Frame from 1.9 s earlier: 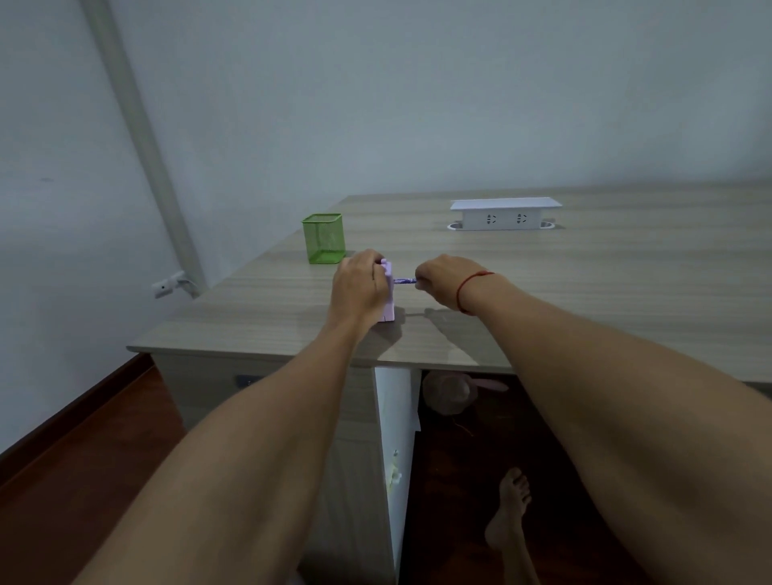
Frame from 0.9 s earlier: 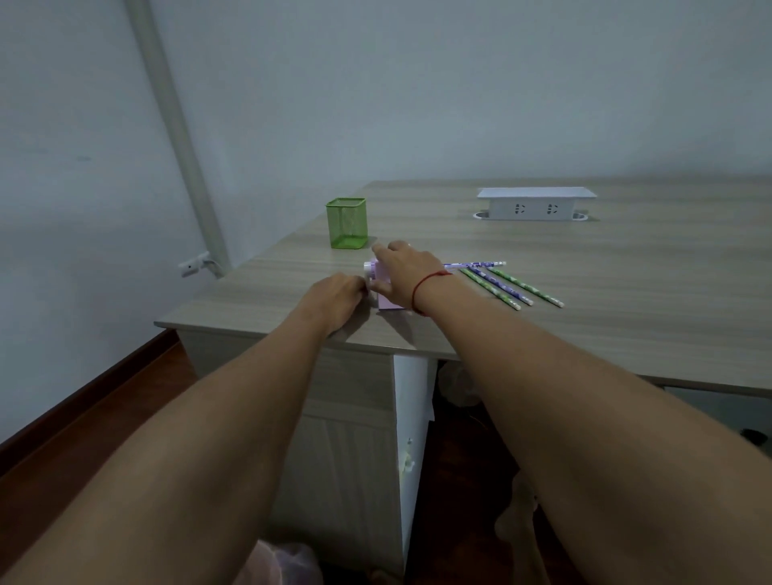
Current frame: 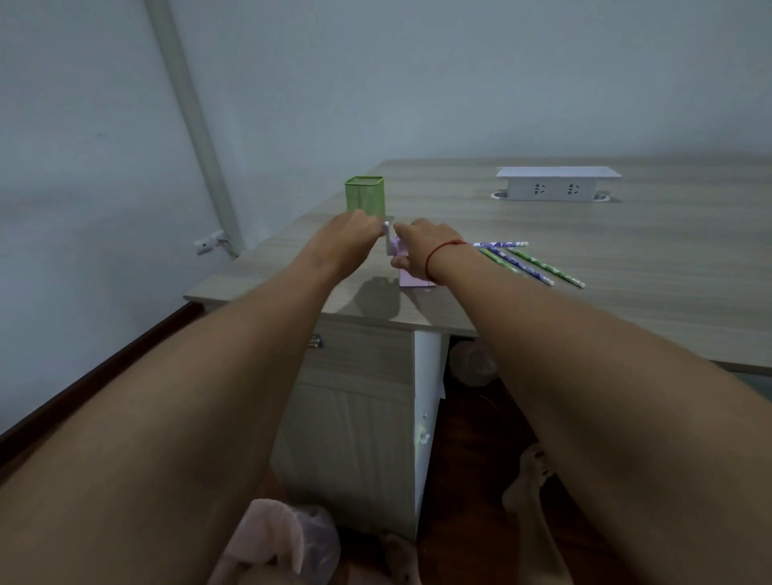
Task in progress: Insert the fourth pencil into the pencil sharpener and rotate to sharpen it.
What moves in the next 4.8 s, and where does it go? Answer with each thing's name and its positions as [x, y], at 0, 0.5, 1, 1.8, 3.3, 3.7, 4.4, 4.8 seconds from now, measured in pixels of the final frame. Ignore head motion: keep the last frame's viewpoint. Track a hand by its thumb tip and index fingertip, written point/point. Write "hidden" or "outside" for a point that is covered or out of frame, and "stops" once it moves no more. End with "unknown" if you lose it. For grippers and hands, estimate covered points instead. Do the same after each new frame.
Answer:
left hand: [373, 228]/[381, 226] [380, 283]/[375, 289] [377, 245]/[378, 244] [379, 276]/[374, 286] [367, 283]/[375, 276] [381, 264]/[374, 267] [368, 251]/[386, 243] [379, 273]/[375, 277]

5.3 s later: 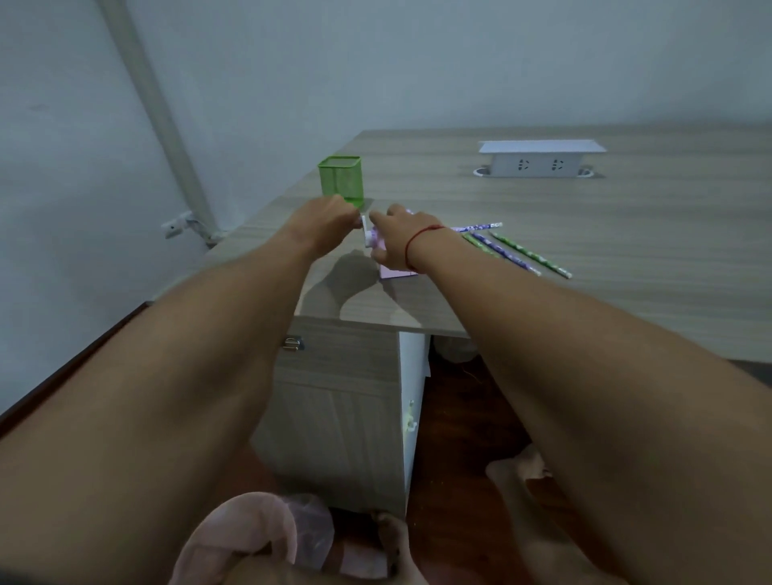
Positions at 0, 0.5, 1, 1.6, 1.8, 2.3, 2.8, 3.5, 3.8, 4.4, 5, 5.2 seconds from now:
pink hand-crank pencil sharpener: [391, 252] [391, 252] [385, 251] [393, 246] [391, 242] [385, 243] [392, 242] [391, 242] [389, 243] [393, 241] [396, 239] [398, 235]
purple patterned pencil: [470, 227] [470, 227] [470, 227] [470, 227] [470, 227] [470, 227] [470, 227] [470, 227] [470, 227] [470, 227] [438, 223] [428, 222]
left hand: [354, 221]/[353, 225] [349, 232]/[356, 230] [365, 261]/[360, 264] [353, 201]/[354, 204] [365, 194]/[351, 194] [356, 266]/[355, 267] [345, 199]/[359, 202] [356, 259]/[355, 260] [364, 255]/[354, 261] [348, 207]/[349, 210] [347, 211]/[358, 216] [357, 203]/[346, 213]
right hand: [373, 244]/[376, 219] [372, 246]/[383, 222] [371, 245]/[375, 217] [375, 238]/[377, 206] [373, 238]/[379, 205] [370, 239]/[378, 214] [373, 237]/[377, 205] [373, 240]/[377, 209] [370, 239]/[376, 210] [375, 239]/[378, 208] [382, 204]/[389, 199] [437, 222]/[431, 226]

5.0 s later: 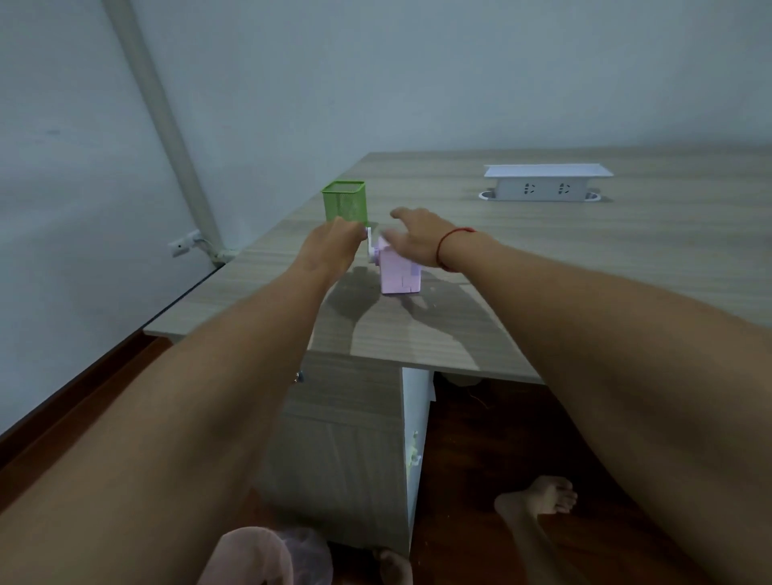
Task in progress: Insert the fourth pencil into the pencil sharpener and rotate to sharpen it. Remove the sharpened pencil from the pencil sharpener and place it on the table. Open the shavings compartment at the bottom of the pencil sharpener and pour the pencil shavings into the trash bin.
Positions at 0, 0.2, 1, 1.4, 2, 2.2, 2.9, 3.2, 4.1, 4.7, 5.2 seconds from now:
pink hand-crank pencil sharpener: [399, 267] [401, 263] [409, 267] [419, 267] [418, 268] [416, 267] [407, 264] [406, 266] [408, 265] [401, 270] [401, 270]
translucent pink shavings drawer: hidden hidden hidden hidden hidden hidden [410, 287] [409, 288] [445, 274] [401, 218] [149, 347]
purple patterned pencil: [441, 252] [433, 251] [453, 259] [508, 264] [481, 271] [473, 279] hidden hidden [496, 298] stops
left hand: [350, 238]/[361, 243] [360, 230]/[349, 240] [409, 237]/[406, 251] [413, 237]/[415, 245] [413, 232]/[418, 242] [412, 233]/[416, 243] [404, 235]/[398, 256] [398, 238]/[396, 259] [397, 237]/[397, 255] [380, 221]/[387, 240] [130, 358]/[133, 352]
right hand: [385, 232]/[392, 227] [442, 250]/[435, 253] [471, 255]/[463, 254] [520, 262]/[514, 259] [488, 266]/[489, 258] [473, 269]/[483, 262] [404, 299]/[414, 266] [403, 295]/[414, 278] [453, 293]/[462, 273] [404, 238]/[416, 214] [162, 368]/[178, 340]

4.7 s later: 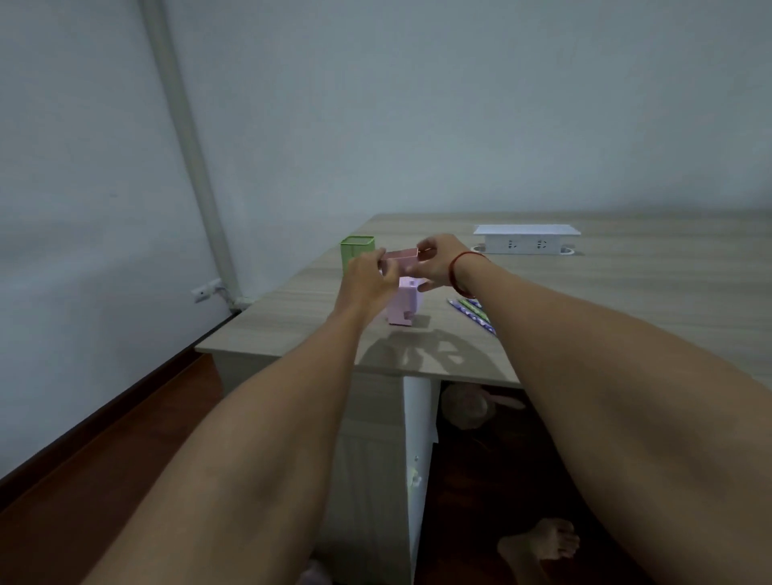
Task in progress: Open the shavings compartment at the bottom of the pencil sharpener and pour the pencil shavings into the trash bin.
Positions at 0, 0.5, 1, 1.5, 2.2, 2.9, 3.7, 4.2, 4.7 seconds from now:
translucent pink shavings drawer: [402, 261] [211, 352] [209, 511] [216, 568] [203, 577] [199, 569] [199, 567] [197, 562] [197, 558]
left hand: [387, 262]/[391, 276] [199, 358]/[198, 356] [195, 513]/[187, 513] [204, 569]/outside [189, 566]/outside [183, 556]/[185, 579] [180, 557]/[179, 582] [181, 550]/[180, 576] [182, 547]/[185, 572]
right hand: [404, 274]/[413, 258] [220, 367]/[230, 350] [213, 519]/[222, 501] [217, 562]/[230, 566] [204, 562]/[217, 577] [192, 555]/[200, 573] [189, 552]/[205, 564] [189, 546]/[201, 555] [195, 547]/[194, 554]

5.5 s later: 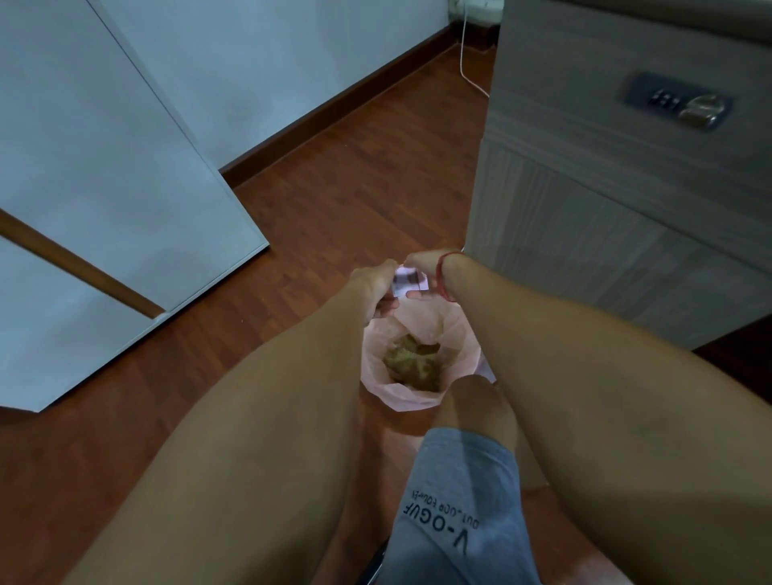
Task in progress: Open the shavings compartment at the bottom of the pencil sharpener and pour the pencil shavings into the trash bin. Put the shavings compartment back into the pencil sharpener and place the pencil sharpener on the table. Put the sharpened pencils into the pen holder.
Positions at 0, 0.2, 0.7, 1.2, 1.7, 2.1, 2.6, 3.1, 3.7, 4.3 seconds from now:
translucent pink shavings drawer: [409, 281] [403, 260] [536, 9] hidden outside outside outside outside hidden hidden
left hand: [396, 264]/[397, 280] [391, 251]/[398, 259] [515, 33]/[506, 2] unknown
right hand: [409, 270]/[407, 272] [406, 265]/[391, 263] [528, 63]/outside unknown

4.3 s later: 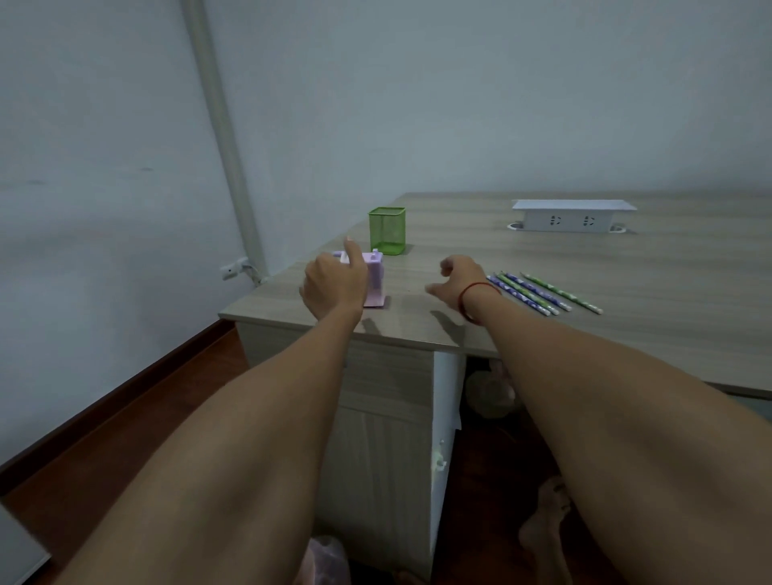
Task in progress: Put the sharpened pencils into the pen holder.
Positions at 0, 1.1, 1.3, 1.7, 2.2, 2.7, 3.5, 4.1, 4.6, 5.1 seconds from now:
purple patterned pencil: [520, 297] [479, 252] [472, 245] [399, 204] [370, 161] [374, 199] [387, 217] stops
green patterned pencil: [528, 294] [523, 287] [520, 272] [453, 207] [412, 156] [396, 194] [398, 215] stops
purple patterned pencil: [537, 292] [537, 292] [537, 292] [537, 292] [537, 292] [537, 292] [537, 292] [537, 292] [539, 300] [474, 250]
green patterned pencil: [561, 293] [561, 293] [561, 293] [561, 293] [561, 293] [561, 293] [561, 293] [561, 293] [561, 292] [539, 243]
left hand: [345, 235]/[343, 271] [494, 277]/[483, 270] [471, 256]/[464, 257] [399, 192]/[399, 196] [371, 146]/[365, 147] [378, 192]/[375, 191] [387, 199]/[370, 203] [522, 244]/[481, 239] [529, 286]/[507, 268] [468, 237]/[465, 231]
right hand: [423, 286]/[442, 268] [536, 292]/[541, 281] [522, 280]/[529, 274] [455, 220]/[456, 213] [407, 158]/[415, 156] [392, 196]/[397, 195] [415, 193]/[420, 195] [571, 239]/[565, 239] [568, 289]/[569, 282] [551, 243]/[546, 228]

